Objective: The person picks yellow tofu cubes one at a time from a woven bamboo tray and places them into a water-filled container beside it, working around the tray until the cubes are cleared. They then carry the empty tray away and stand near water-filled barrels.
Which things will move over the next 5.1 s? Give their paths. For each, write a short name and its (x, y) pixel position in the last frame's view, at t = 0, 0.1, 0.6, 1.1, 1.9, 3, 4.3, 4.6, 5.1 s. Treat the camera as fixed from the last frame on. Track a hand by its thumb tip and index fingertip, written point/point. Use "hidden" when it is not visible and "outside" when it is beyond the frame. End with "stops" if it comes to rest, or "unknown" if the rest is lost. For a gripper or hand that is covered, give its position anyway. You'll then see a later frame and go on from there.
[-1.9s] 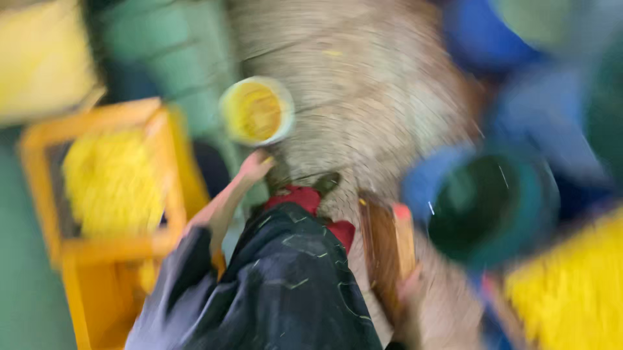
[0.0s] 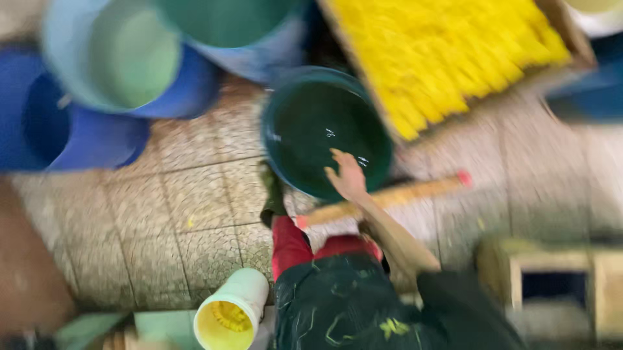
light green plastic water scoop: hidden hidden outside outside (272, 40) (375, 248) (319, 143) (383, 182) (409, 237)
right hand: (324, 167)/(330, 145) (308, 149)/(313, 131) outside outside (268, 70)/(264, 85) (362, 238)/(354, 244) (316, 144)/(311, 156) (368, 208)/(353, 203) (380, 226)/(382, 233)

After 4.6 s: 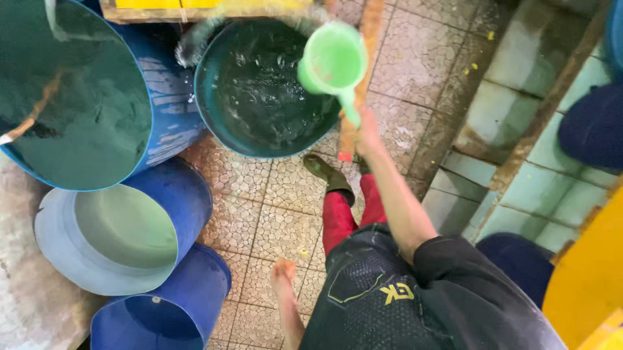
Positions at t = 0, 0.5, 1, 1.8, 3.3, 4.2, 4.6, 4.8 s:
woven bamboo tray with red-cornered wooden frame: (366, 63) (366, 63) (366, 63) (345, 71) outside outside outside outside
light green plastic water scoop: (334, 58) (408, 58) (460, 145) (227, 117) hidden hidden hidden hidden
left hand: (278, 247)/(282, 242) (317, 268)/(320, 264) (345, 280)/(348, 278) (327, 327)/(327, 324) outside outside outside outside
right hand: (354, 90)/(340, 103) (380, 86)/(389, 87) (439, 141)/(440, 148) (332, 107)/(299, 94) outside outside outside outside

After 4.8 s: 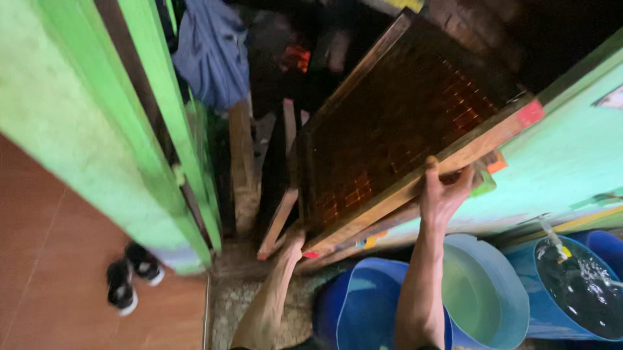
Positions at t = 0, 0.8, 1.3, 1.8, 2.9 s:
woven bamboo tray with red-cornered wooden frame: (404, 136) (389, 162) (389, 162) (389, 162) hidden
dark wooden tray with red and yellow corners: (290, 141) (357, 136) (299, 135) (296, 145) hidden
left hand: (308, 222)/(308, 218) (308, 204)/(297, 201) (318, 180)/(306, 181) (302, 186)/(293, 199) outside
right hand: (429, 159)/(453, 155) (432, 204)/(437, 200) outside outside outside

